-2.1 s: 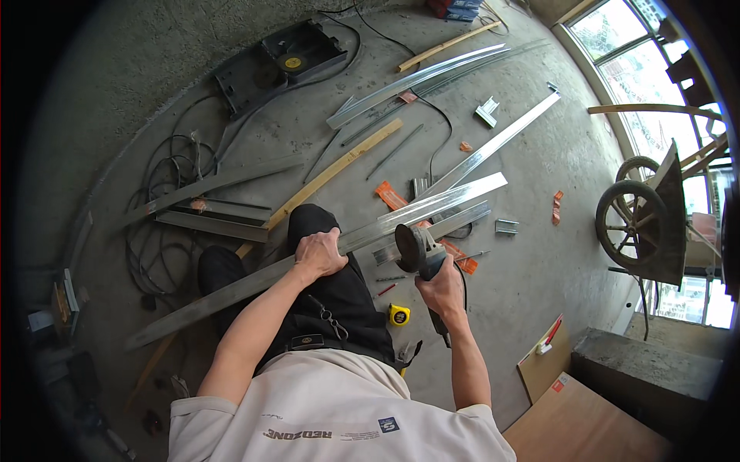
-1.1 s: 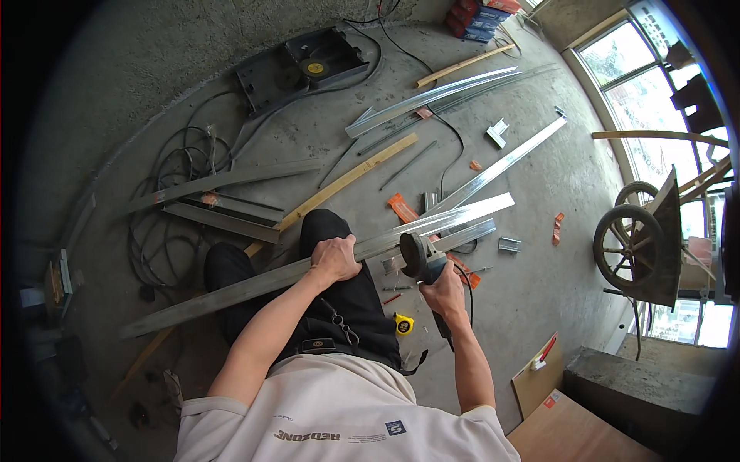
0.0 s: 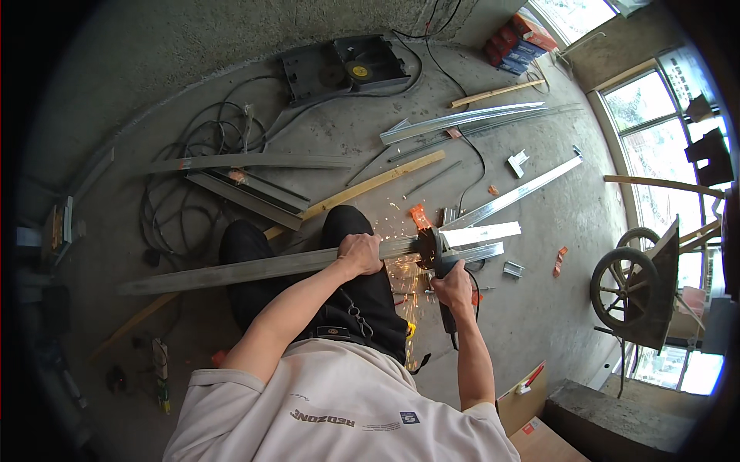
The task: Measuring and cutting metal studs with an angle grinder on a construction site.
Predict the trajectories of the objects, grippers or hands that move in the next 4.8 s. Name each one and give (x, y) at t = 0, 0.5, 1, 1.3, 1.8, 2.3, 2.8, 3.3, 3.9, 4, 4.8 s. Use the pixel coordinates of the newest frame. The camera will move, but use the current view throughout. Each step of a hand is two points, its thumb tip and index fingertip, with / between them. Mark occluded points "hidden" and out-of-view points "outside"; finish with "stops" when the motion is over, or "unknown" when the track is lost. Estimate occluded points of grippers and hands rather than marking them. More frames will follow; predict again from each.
angle grinder: (439, 261) (440, 261) (441, 259) (454, 279) (458, 321) (460, 315) (478, 299) (477, 281) (466, 282) (465, 282) (464, 332)
metal stud: (303, 262) (303, 262) (273, 267) (277, 264) (287, 234) (292, 236) (296, 237) (303, 244) (305, 242) (305, 242) (296, 236)
short metal stud piece: (482, 233) (456, 250) stops
left hand: (376, 260)/(372, 247) (375, 258)/(373, 247) (377, 257)/(377, 247) (378, 257)/(380, 247) (379, 268)/(378, 250) (369, 269)/(365, 259) (369, 261)/(364, 252) (379, 271)/(375, 263) (381, 276)/(376, 262) (381, 276)/(376, 262) (313, 262)/(316, 236)
right hand: (437, 278)/(455, 269) (439, 276)/(454, 267) (447, 278)/(460, 265) (456, 297)/(470, 282) (450, 329)/(467, 321) (452, 324)/(468, 318) (478, 312)/(492, 298) (487, 293)/(494, 272) (480, 294)/(485, 270) (478, 293)/(484, 270) (456, 332)/(453, 331)

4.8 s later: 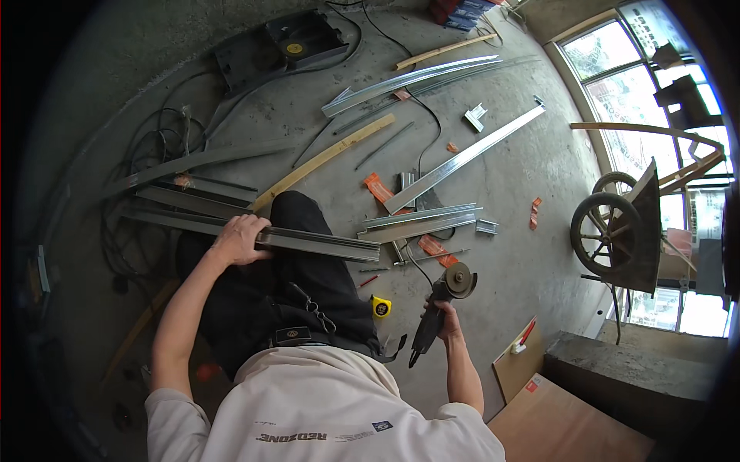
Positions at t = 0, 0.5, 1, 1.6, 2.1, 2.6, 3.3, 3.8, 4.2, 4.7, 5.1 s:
angle grinder: (442, 300) (437, 311) (438, 314) (431, 317) (431, 311) (429, 312) (433, 313) (471, 300) stops
metal stud: (245, 231) (230, 233) (252, 255) (240, 279) (247, 261) (238, 279) (244, 266) (247, 245) (214, 197) (124, 212) (141, 189)
long metal stud: (467, 155) (467, 155) (467, 155) (467, 155) (467, 155) (467, 155) (467, 155) (467, 155) (480, 140) (460, 127) (465, 135)
left hand: (268, 255)/(266, 227) (223, 243)/(215, 232) (261, 267)/(254, 268) (247, 297)/(229, 276) (241, 300)/(224, 281) (245, 297)/(228, 279) (236, 299)/(224, 283) (224, 304)/(207, 297) (194, 299)/(178, 299) (167, 338)/(156, 346) (170, 320)/(160, 326)
right hand: (435, 301)/(431, 300) (427, 298)/(422, 301) (427, 307)/(426, 314) (426, 306)/(427, 320) (421, 310)/(424, 325) (420, 307)/(424, 321) (424, 313)/(431, 326) (411, 199)/(412, 193) (395, 184)/(393, 180) (384, 167)/(384, 164) (381, 184)/(381, 182)

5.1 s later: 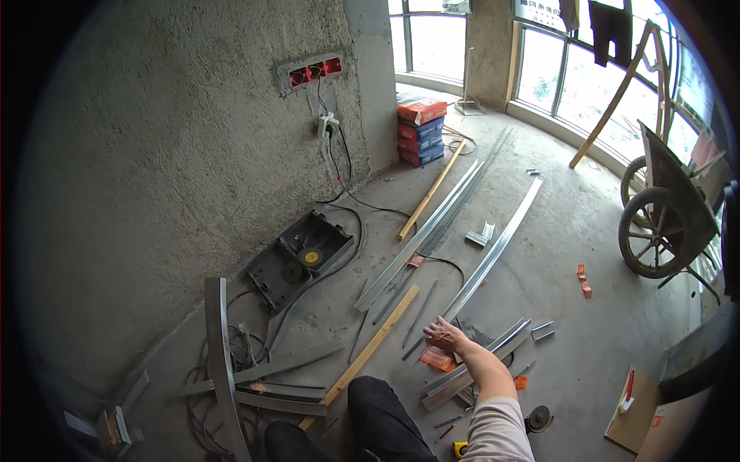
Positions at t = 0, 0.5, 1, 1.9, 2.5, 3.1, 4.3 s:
metal stud: (224, 393) (241, 421) (244, 429) (266, 417) (272, 438) (276, 444) (326, 446)
long metal stud: (486, 264) (453, 292) (466, 280) (427, 248) (420, 261) stops
left hand: outside outside outside outside outside outside outside/(303, 451)
right hand: (436, 343)/(436, 340) (396, 353)/(387, 346) (408, 334)/(432, 327) (381, 301)/(403, 300) (389, 291)/(389, 279) (373, 304)/(363, 299) (398, 415)/(399, 406)

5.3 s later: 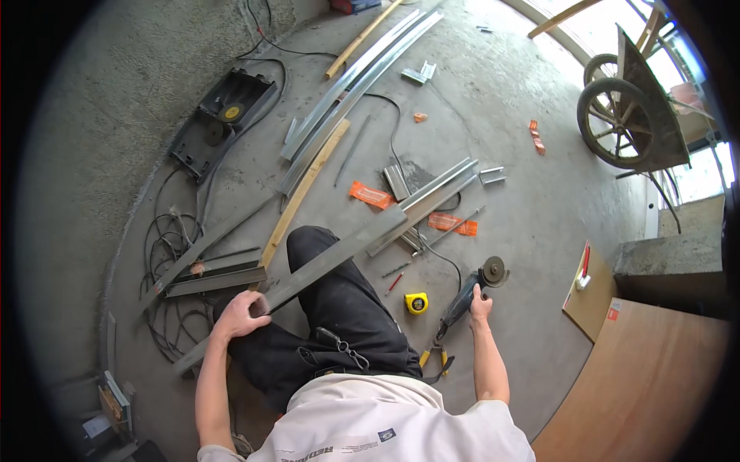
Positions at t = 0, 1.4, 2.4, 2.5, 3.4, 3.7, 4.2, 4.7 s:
angle grinder: (471, 290) (473, 291) (499, 269) (498, 269) (468, 252) (465, 251) (464, 249) (463, 245)
metal stud: (289, 286) (276, 281) (293, 256) (292, 256) (287, 255) stops
left hand: (268, 322)/(261, 304) (328, 281)/(317, 261) (365, 277)/(356, 259) (361, 277)/(353, 259) (366, 275)/(355, 258) stops
right hand: (477, 286)/(484, 293) (467, 289)/(465, 294) (487, 273)/(492, 254) (485, 269)/(492, 247) (478, 258)/(476, 235) (474, 259)/(473, 236) (473, 256)/(471, 233) (474, 250)/(471, 230)

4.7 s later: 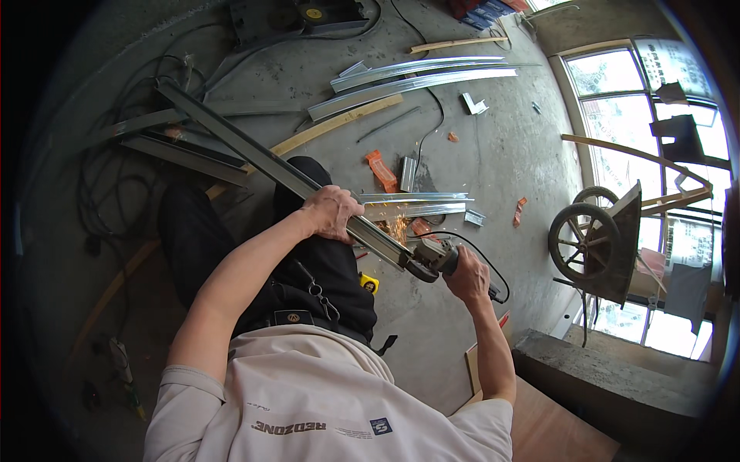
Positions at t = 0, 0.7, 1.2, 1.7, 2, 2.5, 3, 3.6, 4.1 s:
angle grinder: (443, 260) (449, 261) (443, 277) (438, 272) (434, 267) (444, 281) (435, 297) (438, 304) (438, 305)
metal stud: (286, 176) (288, 177) (293, 183) (289, 182) (287, 181) (285, 178) (245, 162) outside (235, 184)
right hand: (448, 269)/(456, 252) (454, 271)/(462, 255) (448, 288)/(458, 267) (440, 282)/(449, 262) (439, 279)/(447, 260) (449, 292)/(457, 276) (435, 309)/(445, 296) (432, 313)/(444, 301) (429, 311)/(440, 299)

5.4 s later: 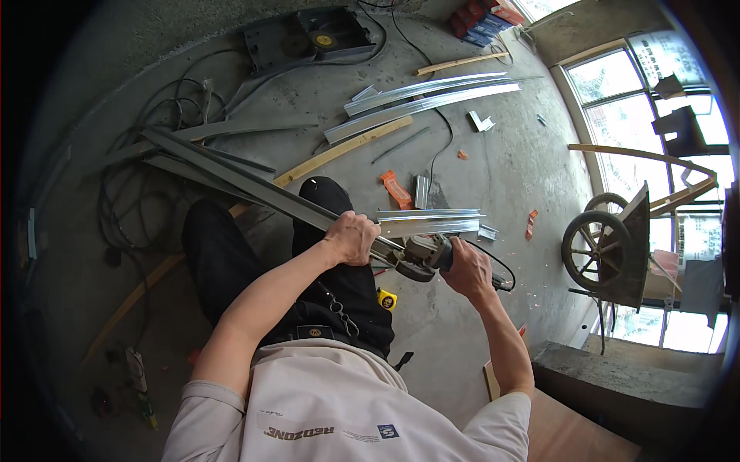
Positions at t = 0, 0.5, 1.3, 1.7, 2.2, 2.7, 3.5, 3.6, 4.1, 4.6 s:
angle grinder: (436, 254) (436, 252) (439, 252) (449, 269) (433, 274) (426, 267) (455, 291) (453, 302) (433, 341) (456, 333)
metal stud: (280, 200) (283, 197) (284, 196) (291, 191) (288, 194) (284, 193) (294, 166) (302, 153) (311, 136) (307, 134)
metal stud with orange sticker: (199, 133) (199, 133) (199, 133) (199, 133) (199, 133) (199, 133) (199, 133) (199, 133) (199, 133) (204, 150)
left hand: (369, 247)/(365, 239) (373, 249)/(368, 238) (375, 252)/(369, 238) (379, 247)/(372, 235) (378, 247)/(370, 237) (378, 249)/(367, 238) (381, 229)/(381, 229) (384, 227)/(384, 228) (333, 165)/(333, 148) (259, 157)/(264, 142)
right hand: (444, 267)/(451, 242) (442, 265)/(449, 242) (447, 265)/(454, 244) (455, 282)/(463, 260) (437, 287)/(445, 258) (432, 278)/(435, 251) (448, 301)/(461, 287) (447, 311)/(461, 298) (427, 352)/(437, 342) (440, 367)/(442, 362)

